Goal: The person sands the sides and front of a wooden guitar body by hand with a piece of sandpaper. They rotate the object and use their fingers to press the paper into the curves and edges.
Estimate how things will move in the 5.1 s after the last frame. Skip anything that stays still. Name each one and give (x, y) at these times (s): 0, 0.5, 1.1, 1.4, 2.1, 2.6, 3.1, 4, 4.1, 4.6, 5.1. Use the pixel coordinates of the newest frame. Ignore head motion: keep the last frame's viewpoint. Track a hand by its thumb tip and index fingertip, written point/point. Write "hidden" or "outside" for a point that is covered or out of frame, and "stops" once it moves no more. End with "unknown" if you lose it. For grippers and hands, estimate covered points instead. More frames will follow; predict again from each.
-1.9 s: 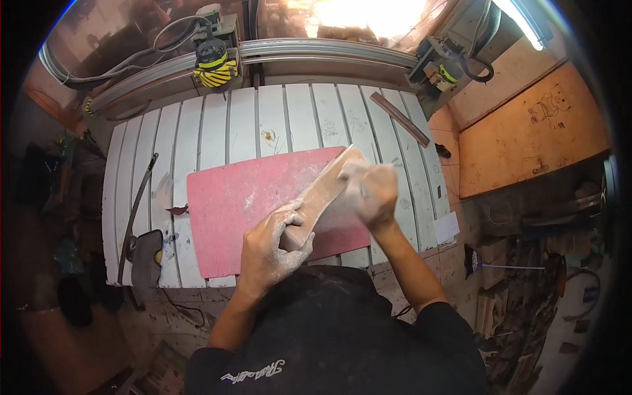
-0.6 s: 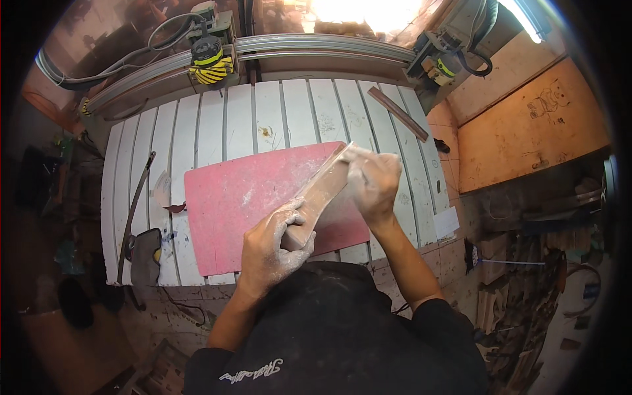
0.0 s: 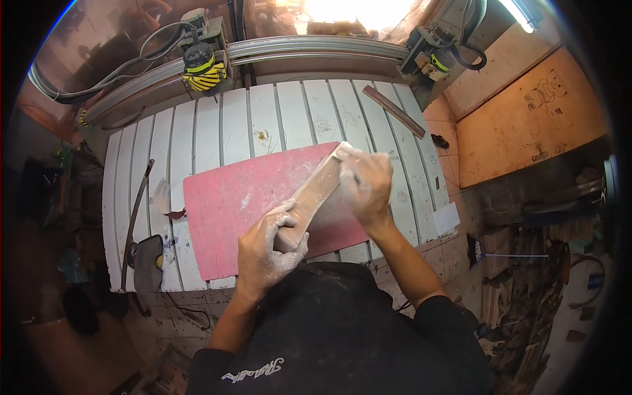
wooden guitar body: (314, 195) (317, 196) (306, 198) (307, 198) (310, 189) (306, 190) (305, 185) (292, 191) (290, 191) (298, 189) (312, 196)
small folded piece of sandpaper: (342, 149) (349, 144) (316, 177) (320, 178) (340, 162) (335, 140) (348, 150) (329, 189) (327, 195) (318, 204) (303, 216)
left hand: (306, 238)/(292, 221) (307, 240)/(291, 226) (300, 234)/(284, 219) (300, 234)/(284, 219) (295, 231)/(277, 218) (289, 228)/(272, 214) (285, 225)/(268, 209) (255, 201)/(236, 183) (250, 197)/(233, 180) (265, 208)/(245, 188) (305, 237)/(284, 205)
right hand: (347, 173)/(340, 166) (353, 161)/(345, 152) (326, 189)/(323, 186) (338, 175)/(333, 173) (332, 178)/(329, 176) (326, 174)/(325, 169) (351, 168)/(342, 152) (337, 182)/(331, 179) (335, 187)/(328, 185) (320, 219)/(315, 207) (317, 229)/(303, 215)

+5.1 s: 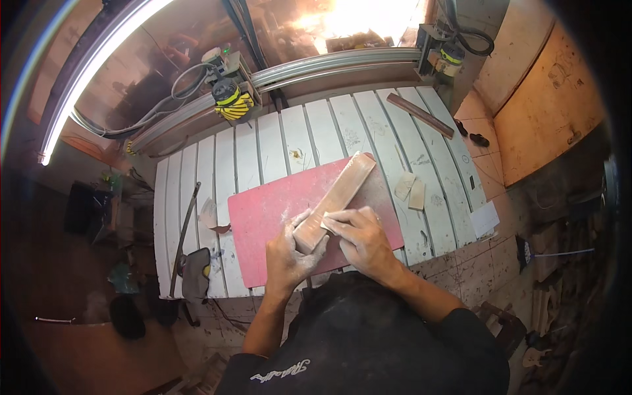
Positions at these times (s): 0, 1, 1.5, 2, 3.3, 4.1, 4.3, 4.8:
wooden guitar body: (334, 202) (337, 201) (336, 203) (334, 204) (332, 203) (333, 189) (341, 182) (330, 205)
small folded piece of sandpaper: (326, 221) (323, 223) (324, 222) (329, 227) (358, 177) (320, 193) (330, 188) (346, 181)
left hand: (329, 241)/(309, 212) (323, 239)/(299, 206) (322, 238)/(298, 205) (314, 233)/(292, 200) (307, 226)/(299, 211) (306, 219)/(290, 206) (312, 224)/(296, 211) (322, 230)/(307, 219)
right hand: (341, 233)/(325, 220) (336, 233)/(320, 222) (336, 231)/(320, 221) (350, 231)/(332, 223) (372, 197)/(362, 178) (335, 212)/(318, 198) (341, 209)/(321, 194) (359, 205)/(336, 186)

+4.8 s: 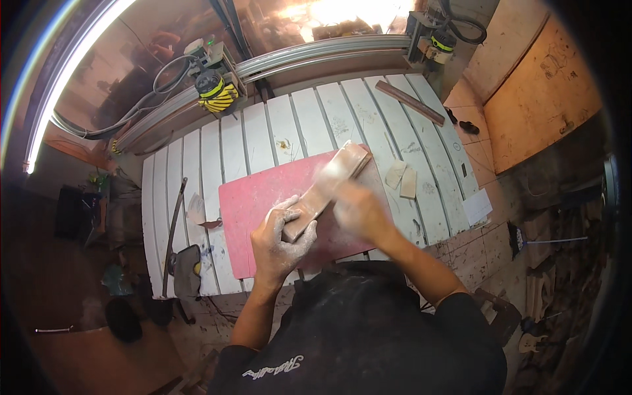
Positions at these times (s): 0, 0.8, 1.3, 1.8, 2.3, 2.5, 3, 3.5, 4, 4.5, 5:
wooden guitar body: (318, 197) (325, 193) (321, 196) (317, 197) (316, 198) (324, 188) (322, 195) (313, 184) (304, 188) stops
small folded piece of sandpaper: (334, 172) (360, 144) (337, 177) (324, 187) (339, 167) (322, 226) (321, 252) (365, 167) (359, 201) (262, 182) (269, 174)
left hand: (312, 224)/(295, 213) (315, 228)/(297, 216) (314, 229)/(276, 195) (311, 227)/(272, 189) (311, 228)/(269, 188) (312, 228)/(270, 187) (315, 232)/(270, 192) (281, 205)/(259, 184) (256, 200)/(250, 182) (245, 196)/(252, 181) (250, 196)/(254, 181)
right hand: (348, 196)/(323, 177) (369, 173)/(351, 149) (345, 217)/(328, 170) (344, 213)/(323, 175) (343, 223)/(326, 175) (343, 230)/(322, 178) (344, 261)/(306, 215) (372, 179)/(362, 145) (362, 218)/(355, 189) (272, 226)/(253, 189) (278, 215)/(260, 180)

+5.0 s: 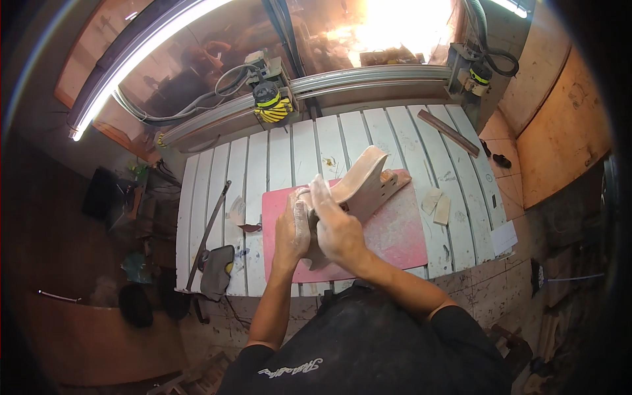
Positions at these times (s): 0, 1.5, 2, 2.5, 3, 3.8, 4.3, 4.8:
small folded piece of sandpaper: (320, 185) (327, 208) (331, 209) (345, 225) (374, 220) (375, 168) (394, 164) (394, 166)
left hand: (300, 203)/(303, 190) (331, 225)/(312, 209) (332, 226)/(315, 208) (332, 218)/(313, 199) (324, 224)/(312, 210) (332, 222)/(312, 198) (338, 227)/(322, 205) (337, 230)/(324, 207)
right hand: (323, 224)/(312, 189) (332, 237)/(308, 210) (331, 235)/(311, 208) (357, 249)/(332, 221) (399, 247)/(378, 216) (379, 193)/(367, 173) (394, 188)/(383, 167) (399, 184)/(387, 163)

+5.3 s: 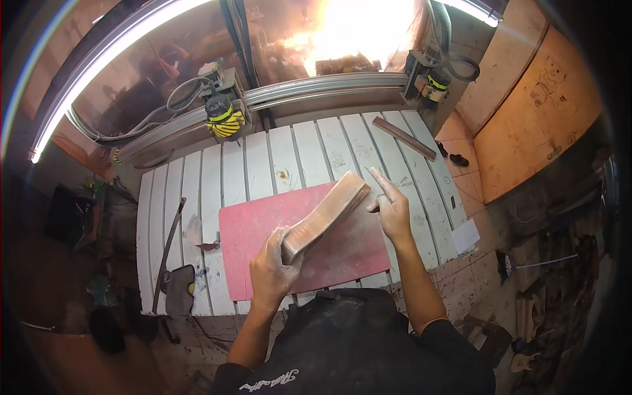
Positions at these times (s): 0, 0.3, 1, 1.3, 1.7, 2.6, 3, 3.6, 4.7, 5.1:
wooden guitar body: (327, 216) (331, 224) (341, 230) (339, 229) stops
small folded piece of sandpaper: (379, 192) (372, 183) (380, 203) (382, 195) (374, 209) (373, 211) (377, 203) (355, 227) (365, 215) (359, 222)
left hand: (303, 250)/(285, 228) (318, 258)/(295, 237) (321, 271)/(310, 249) (320, 268)/(308, 246) stops
right hand: (377, 200)/(367, 178) (376, 191)/(375, 177) (378, 200)/(383, 204) (376, 197)/(386, 207) (376, 201)/(385, 212) (374, 204)/(382, 214) (372, 207)/(381, 218) (361, 217)/(369, 225) (353, 222)/(368, 230) (355, 220)/(369, 226)

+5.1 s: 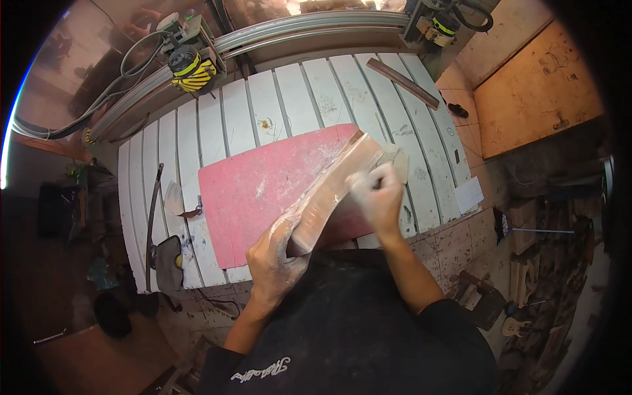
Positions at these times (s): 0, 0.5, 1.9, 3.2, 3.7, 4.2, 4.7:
small folded piece of sandpaper: (354, 180) (357, 176) (396, 154) (365, 177) (362, 180) (363, 177) (375, 172)
right hand: (350, 177)/(367, 185) (361, 168)/(375, 179) (387, 150)/(391, 154) (365, 168)/(377, 179) (362, 170)/(374, 181) (366, 166)/(377, 177) (375, 166)/(383, 171)

